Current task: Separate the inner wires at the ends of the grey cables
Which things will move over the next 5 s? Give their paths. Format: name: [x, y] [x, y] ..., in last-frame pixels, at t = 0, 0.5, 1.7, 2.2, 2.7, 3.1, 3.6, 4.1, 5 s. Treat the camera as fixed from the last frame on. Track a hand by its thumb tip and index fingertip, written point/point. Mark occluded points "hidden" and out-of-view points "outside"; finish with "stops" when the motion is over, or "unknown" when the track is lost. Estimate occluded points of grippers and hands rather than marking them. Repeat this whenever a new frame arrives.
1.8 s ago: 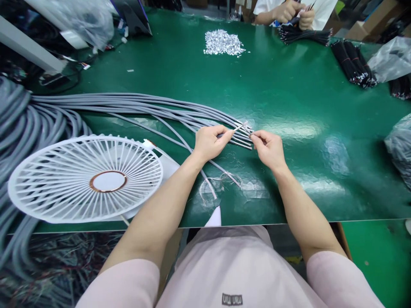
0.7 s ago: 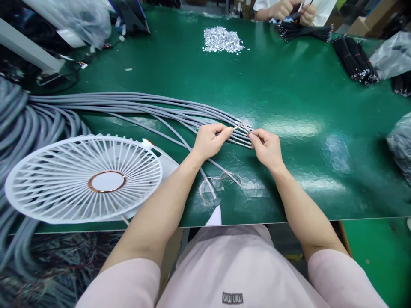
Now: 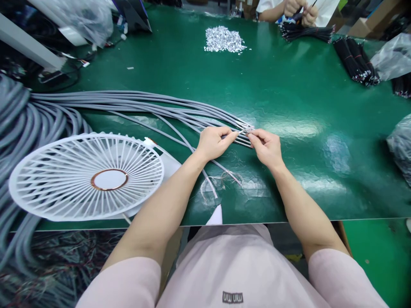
left hand: [237, 132]/[230, 143] [235, 129]/[231, 137] [239, 137]/[236, 140] [235, 129]/[231, 137] [235, 130]/[233, 137] [237, 133]/[234, 138] [235, 130]/[236, 133] [237, 132]/[238, 134] [231, 125]/[231, 136]
right hand: [250, 136]/[246, 140] [237, 166]/[231, 167] [254, 139]/[250, 143] [250, 141]/[249, 148] [249, 138]/[249, 144] [248, 138]/[247, 144] [248, 139]/[247, 145] [247, 136]/[247, 142] [246, 138]/[246, 145]

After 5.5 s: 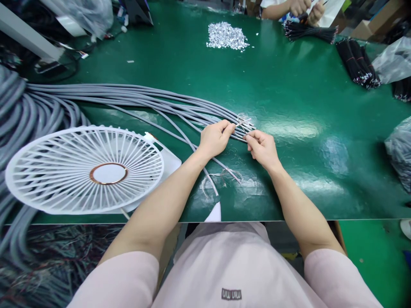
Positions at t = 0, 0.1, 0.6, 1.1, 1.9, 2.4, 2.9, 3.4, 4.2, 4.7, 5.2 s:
grey cable with stripped end: [234, 126] [235, 127] [237, 130] [235, 130] [237, 132] [237, 133] [240, 133] [240, 133] [238, 133] [233, 125] [234, 126]
left hand: [233, 124]/[232, 135] [234, 124]/[232, 136] [237, 129]/[235, 137] [236, 128]/[236, 137] [236, 131]/[236, 138] [237, 133]/[236, 140] [240, 133]/[240, 135] [241, 134]/[241, 136] [238, 134]/[237, 133] [232, 124]/[232, 130] [233, 126]/[233, 132]
right hand: [246, 136]/[246, 143] [246, 136]/[246, 142] [237, 146]/[234, 151] [246, 140]/[245, 145] [243, 138]/[244, 146] [233, 156]/[227, 159] [260, 139]/[257, 143] [254, 140]/[251, 144] [246, 144]/[245, 152] [245, 139]/[242, 144] [244, 137]/[242, 143]

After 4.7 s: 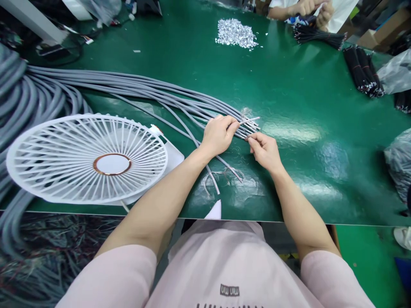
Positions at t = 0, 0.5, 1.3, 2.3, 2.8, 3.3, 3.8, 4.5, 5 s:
grey cable with stripped end: [239, 124] [240, 125] [241, 129] [241, 131] [241, 132] [241, 132] [240, 132] [241, 134] [244, 134]
left hand: [238, 123]/[237, 129] [239, 124]/[237, 131] [240, 128]/[240, 132] [239, 131]/[242, 127] [239, 132]/[242, 123] [241, 134]/[242, 118] [240, 132]/[242, 131] [241, 132]/[247, 134] [242, 135]/[253, 124]
right hand: [249, 139]/[246, 144] [249, 136]/[246, 142] [246, 135]/[245, 143] [262, 138]/[257, 137] [257, 139]/[252, 137] [249, 135]/[249, 139] [249, 140]/[248, 144] [256, 135]/[257, 139] [255, 137]/[254, 140]

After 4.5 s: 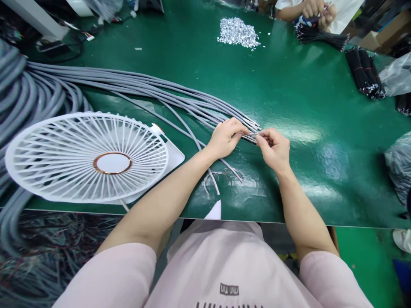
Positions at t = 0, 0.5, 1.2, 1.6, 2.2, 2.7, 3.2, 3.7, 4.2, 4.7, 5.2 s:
left hand: [242, 133]/[249, 135] [244, 135]/[254, 124] [241, 137]/[252, 118] [242, 138]/[253, 121] [241, 138]/[253, 121] [240, 138]/[253, 121] [241, 138]/[253, 120] [242, 137]/[254, 121] [243, 141]/[250, 113] [243, 138]/[248, 110] [241, 133]/[241, 107]
right hand: [257, 136]/[258, 139] [256, 138]/[255, 141] [258, 138]/[259, 142] [255, 138]/[256, 143] [254, 139]/[256, 143] [255, 138]/[257, 143] [255, 138]/[256, 142] [253, 137]/[255, 142] [255, 135]/[257, 141] [262, 145]/[257, 127] [282, 125]/[278, 119]

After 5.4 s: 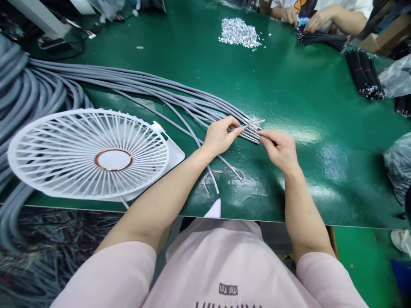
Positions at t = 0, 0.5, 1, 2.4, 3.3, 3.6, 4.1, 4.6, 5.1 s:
grey cable with stripped end: [243, 127] [243, 130] [244, 134] [241, 130] [247, 135] [247, 135] [248, 135] [246, 128] [247, 131]
left hand: [242, 129]/[240, 128] [243, 130]/[240, 132] [242, 135]/[245, 135] [240, 129]/[243, 129] [246, 136]/[251, 135] [246, 135]/[250, 136] [249, 135]/[249, 135] [246, 124]/[242, 138] [250, 127]/[241, 142]
right hand: [263, 138]/[257, 136] [261, 138]/[257, 138] [259, 140]/[254, 140] [254, 140]/[255, 143] [257, 142]/[258, 142] [258, 142]/[259, 143] [254, 144]/[255, 146] [259, 140]/[258, 143] [255, 139]/[254, 143]

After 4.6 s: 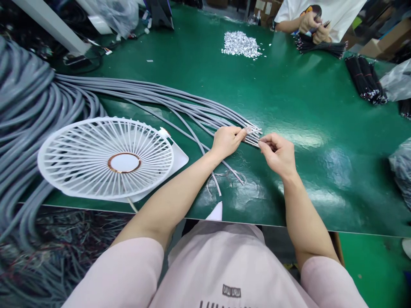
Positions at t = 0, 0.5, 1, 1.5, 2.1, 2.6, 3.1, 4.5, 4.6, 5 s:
left hand: [247, 129]/[243, 142] [250, 132]/[242, 145] [252, 131]/[243, 145] [252, 132]/[241, 147] [252, 130]/[240, 146] [252, 133]/[241, 147] [250, 136]/[242, 147] [251, 133]/[243, 147] [249, 134]/[243, 146] [246, 134]/[249, 129]
right hand: [259, 143]/[259, 146] [255, 143]/[255, 146] [260, 143]/[260, 146] [259, 144]/[259, 147] [255, 145]/[256, 148] [262, 145]/[263, 147] [252, 144]/[252, 147] [252, 146]/[251, 149] [254, 145]/[250, 144] [253, 145]/[247, 139]

